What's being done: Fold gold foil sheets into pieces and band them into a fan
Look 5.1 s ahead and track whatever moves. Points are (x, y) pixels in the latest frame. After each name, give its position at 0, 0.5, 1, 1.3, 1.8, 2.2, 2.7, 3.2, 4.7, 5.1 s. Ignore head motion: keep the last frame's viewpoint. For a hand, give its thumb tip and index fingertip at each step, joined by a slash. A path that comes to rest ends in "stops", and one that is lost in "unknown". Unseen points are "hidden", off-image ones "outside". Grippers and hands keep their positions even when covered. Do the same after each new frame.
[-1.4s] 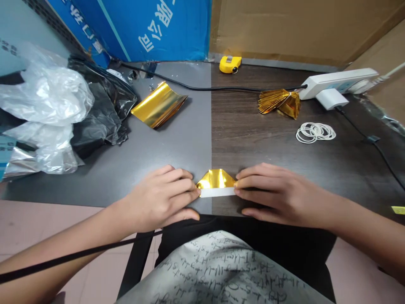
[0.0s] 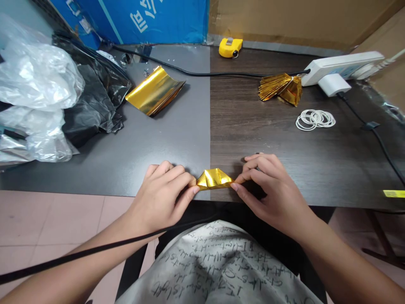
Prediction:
folded gold foil piece: (215, 179) (216, 180) (214, 179) (215, 178) (214, 178) (213, 178) (217, 183) (241, 94) (262, 87) (262, 102)
left hand: (196, 186)/(192, 190) (199, 190)/(195, 191) (199, 187)/(202, 190) (199, 186)/(201, 187) (196, 185)/(196, 186) (197, 190)/(195, 190) (192, 179)/(200, 183) (242, 89)/(234, 92) (259, 95)/(257, 97) (259, 109)/(264, 109)
right hand: (235, 183)/(237, 184) (236, 185)/(237, 186) (234, 184)/(230, 187) (232, 182)/(232, 183) (235, 180)/(236, 182) (234, 186)/(233, 184) (240, 182)/(241, 188) (245, 105)/(243, 114) (288, 79)/(286, 69) (277, 90)/(274, 78)

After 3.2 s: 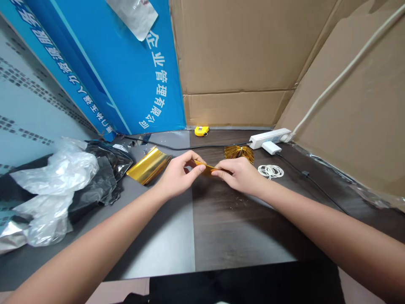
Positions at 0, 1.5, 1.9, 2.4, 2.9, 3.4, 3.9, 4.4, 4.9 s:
folded gold foil piece: (208, 167) (225, 157) (229, 166) (226, 158) hidden hidden hidden hidden hidden
banded fan of gold foil pieces: (239, 153) (238, 153) (236, 152) (234, 153) (229, 155) (228, 156) stops
left hand: (206, 166)/(202, 167) (225, 162)/(224, 163) (227, 171)/(231, 170) (222, 161)/(228, 159) (221, 152)/(225, 149) (224, 155)/(226, 155) (221, 157)/(222, 158) stops
right hand: (213, 173)/(214, 178) (240, 150)/(238, 144) (238, 155)/(234, 148) (235, 149)/(239, 140) (230, 153)/(232, 148) (225, 160)/(224, 145) (226, 162)/(226, 140) (227, 161)/(225, 141) (226, 157)/(223, 145)

